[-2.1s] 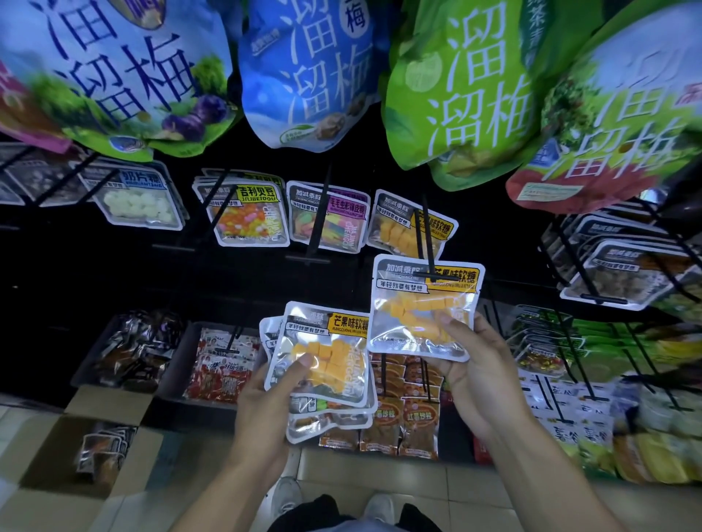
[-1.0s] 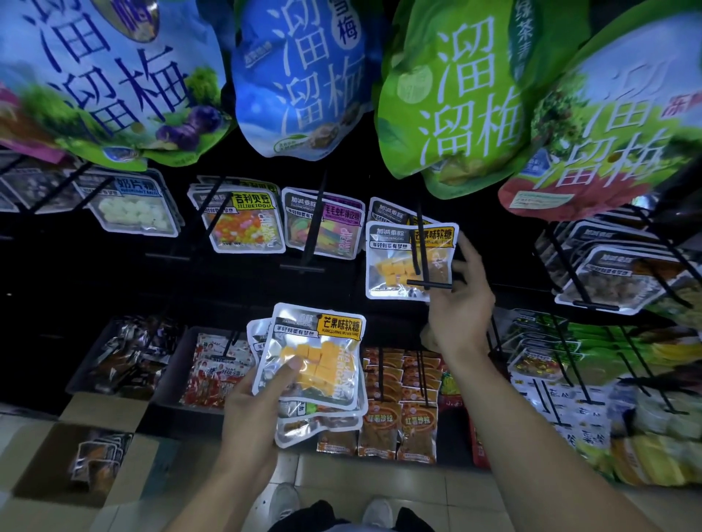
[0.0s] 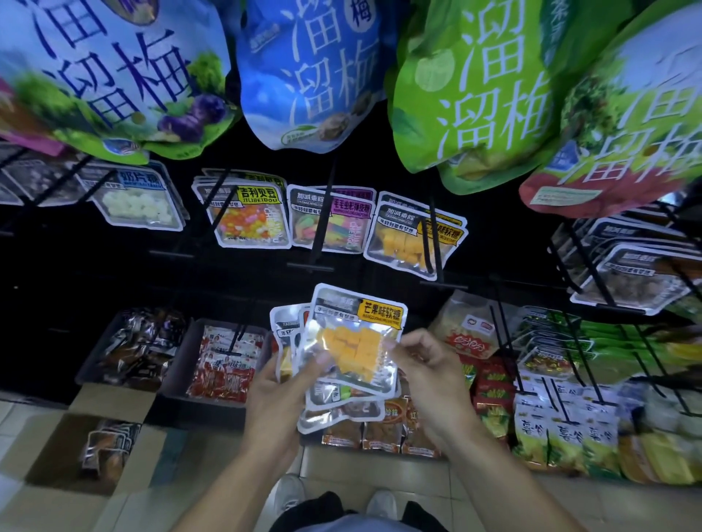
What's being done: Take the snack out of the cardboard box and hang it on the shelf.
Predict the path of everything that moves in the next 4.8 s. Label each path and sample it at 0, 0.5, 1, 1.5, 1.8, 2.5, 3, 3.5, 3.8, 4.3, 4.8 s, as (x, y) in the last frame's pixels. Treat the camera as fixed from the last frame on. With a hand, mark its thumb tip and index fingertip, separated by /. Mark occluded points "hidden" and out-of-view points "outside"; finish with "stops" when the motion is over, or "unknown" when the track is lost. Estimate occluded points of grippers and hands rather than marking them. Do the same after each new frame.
mango gummy packet: (352, 339) (418, 327) (431, 310) (422, 258) (407, 246) stops
multicolored cube candy packet: hidden (328, 360) (338, 361) (341, 362) (340, 361) (351, 372) (238, 441) outside outside outside outside
mango gummy packet: hidden hidden hidden hidden hidden hidden (172, 484) outside outside outside outside
mango gummy packet: hidden hidden hidden hidden hidden hidden (149, 417) outside outside outside outside
left hand: (335, 362)/(324, 345) (315, 364)/(285, 354) (319, 377)/(304, 359) (319, 377)/(307, 356) (319, 377)/(307, 354) (321, 374)/(307, 357) (174, 450)/(163, 445) outside outside outside outside
right hand: (386, 341)/(392, 357) (459, 317)/(459, 306) (472, 309)/(477, 297) (464, 265)/(477, 233) (434, 301)/(444, 284) (369, 350)/(384, 343) (265, 402)/(274, 397) outside outside outside outside

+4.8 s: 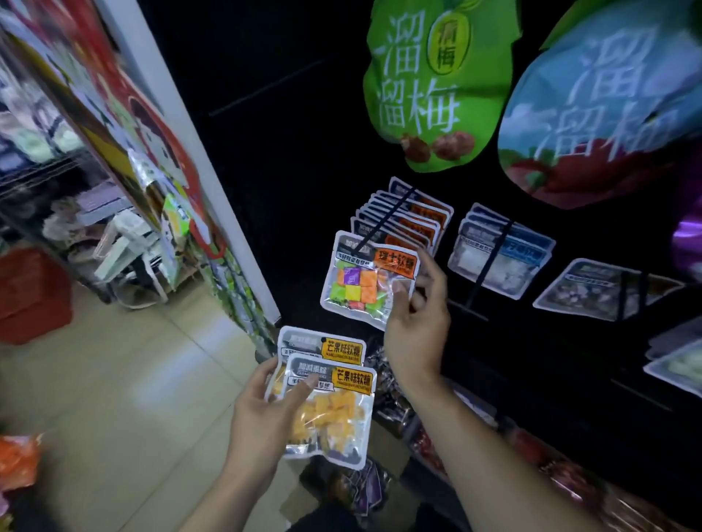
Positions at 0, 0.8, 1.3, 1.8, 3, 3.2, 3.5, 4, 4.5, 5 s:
multicolored cube candy packet: (369, 281) (355, 281) (371, 265) (370, 266) hidden hidden hidden hidden hidden hidden
mango gummy packet: (327, 410) (308, 418) (296, 419) (339, 416) outside outside outside outside outside outside
mango gummy packet: (320, 346) (313, 352) (303, 351) (342, 349) outside outside outside outside outside outside
left hand: (317, 379)/(294, 353) (298, 383)/(291, 360) (286, 382)/(282, 358) (330, 386)/(329, 369) outside outside outside outside outside outside
right hand: (398, 284)/(422, 250) (391, 286)/(415, 255) (400, 279)/(432, 250) (344, 404)/(371, 386) outside outside unknown

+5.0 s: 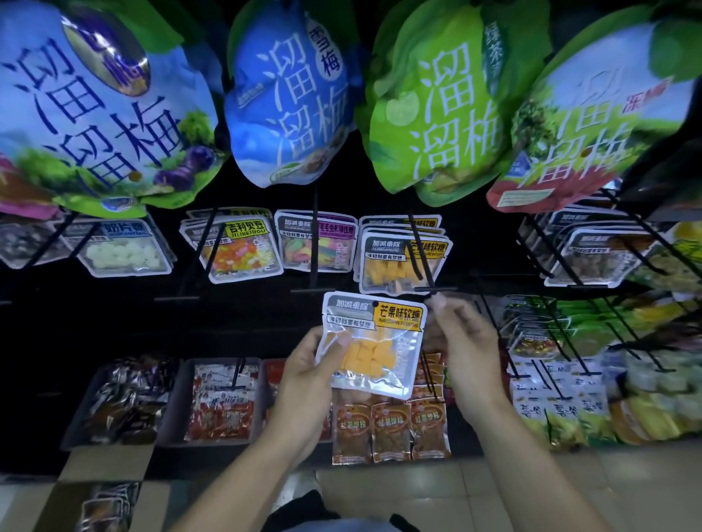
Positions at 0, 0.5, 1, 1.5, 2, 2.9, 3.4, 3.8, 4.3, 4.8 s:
mango gummy packet: (371, 344) (413, 317) (412, 316) (412, 310) (402, 266) hidden hidden hidden hidden hidden
left hand: (347, 337)/(355, 330) (389, 309)/(396, 303) (389, 308)/(394, 305) (390, 301)/(395, 300) (378, 268)/(378, 283) (186, 486)/(177, 479) outside outside outside outside
right hand: (432, 305)/(427, 311) (459, 292)/(460, 292) (459, 292)/(462, 290) (460, 286)/(460, 286) (439, 247)/(444, 249) (223, 452)/(224, 442) outside outside (99, 525)/(104, 494) outside/(95, 525)

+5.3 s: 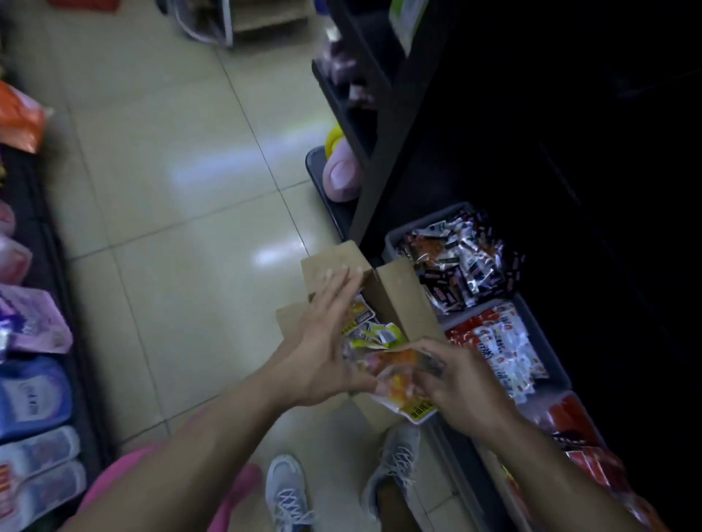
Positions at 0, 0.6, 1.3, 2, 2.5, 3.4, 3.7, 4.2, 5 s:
left hand: (387, 388)/(359, 268) outside unknown

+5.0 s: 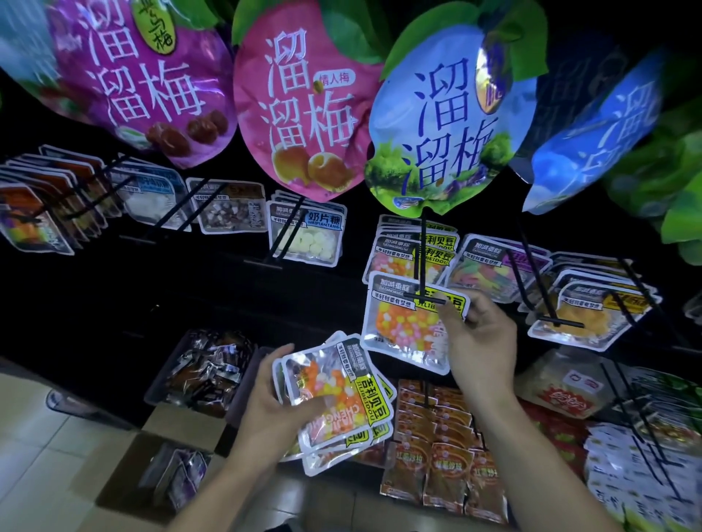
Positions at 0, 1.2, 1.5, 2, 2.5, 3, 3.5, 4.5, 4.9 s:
jelly bean packet: (414, 322) (399, 263) (399, 263) (399, 263) (399, 263) hidden hidden hidden hidden
jelly bean packet: (335, 393) (331, 363) (346, 355) (399, 315) (398, 313) (403, 274) (392, 262) stops
jelly bean packet: hidden hidden (313, 408) (296, 387) (296, 387) (300, 384) (307, 372) (325, 330) (349, 318)
jelly bean packet: hidden hidden hidden hidden hidden hidden hidden (350, 408) (327, 376)
left hand: (336, 404)/(302, 348) (337, 379)/(289, 321) (329, 378)/(291, 328) (311, 364)/(271, 330) (310, 376)/(277, 334) (311, 376)/(280, 329) (315, 364)/(283, 322) (337, 395)/(321, 353) (316, 378)/(294, 336)
right hand: (443, 299)/(443, 298) (354, 369)/(381, 355) (391, 347)/(398, 361) (439, 302)/(438, 296) (439, 300)/(437, 291) (431, 257)/(434, 259) (389, 338)/(399, 352) (424, 318)/(417, 322) (439, 302)/(432, 299)

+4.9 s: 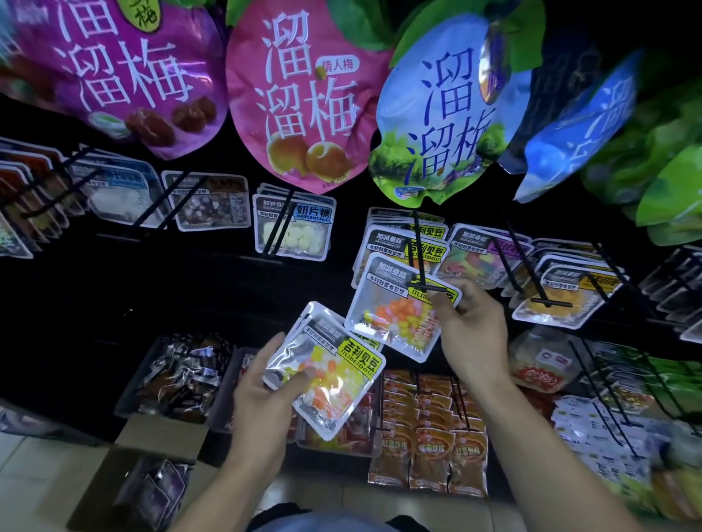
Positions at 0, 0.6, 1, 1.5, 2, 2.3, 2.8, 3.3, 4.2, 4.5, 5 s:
jelly bean packet: (401, 306) (397, 264) (401, 257) (401, 257) (401, 257) (401, 257) (401, 257) hidden hidden hidden hidden
jelly bean packet: (325, 371) (322, 373) (326, 376) (342, 366) (400, 320) (405, 310) (401, 303) (412, 252) stops
jelly bean packet: hidden hidden hidden hidden (305, 350) (308, 351) (288, 352) (310, 348) (408, 311) (405, 316) (405, 302)
left hand: (315, 374)/(289, 333) (311, 370)/(286, 333) (311, 372)/(285, 331) (328, 367)/(301, 326) (291, 360)/(271, 328) (290, 362)/(271, 329) (269, 365)/(246, 335) (291, 360)/(267, 330) (372, 320)/(369, 300) (370, 328)/(367, 314) (372, 310)/(368, 295)
right hand: (436, 290)/(429, 288) (426, 245)/(427, 251) (434, 263)/(451, 257) (371, 366)/(377, 375) (435, 307)/(426, 306) (440, 296)/(434, 294) (431, 286)/(426, 278) (432, 291)/(440, 289) (436, 290)/(438, 293) (431, 293)/(434, 294) (432, 280)/(433, 288)

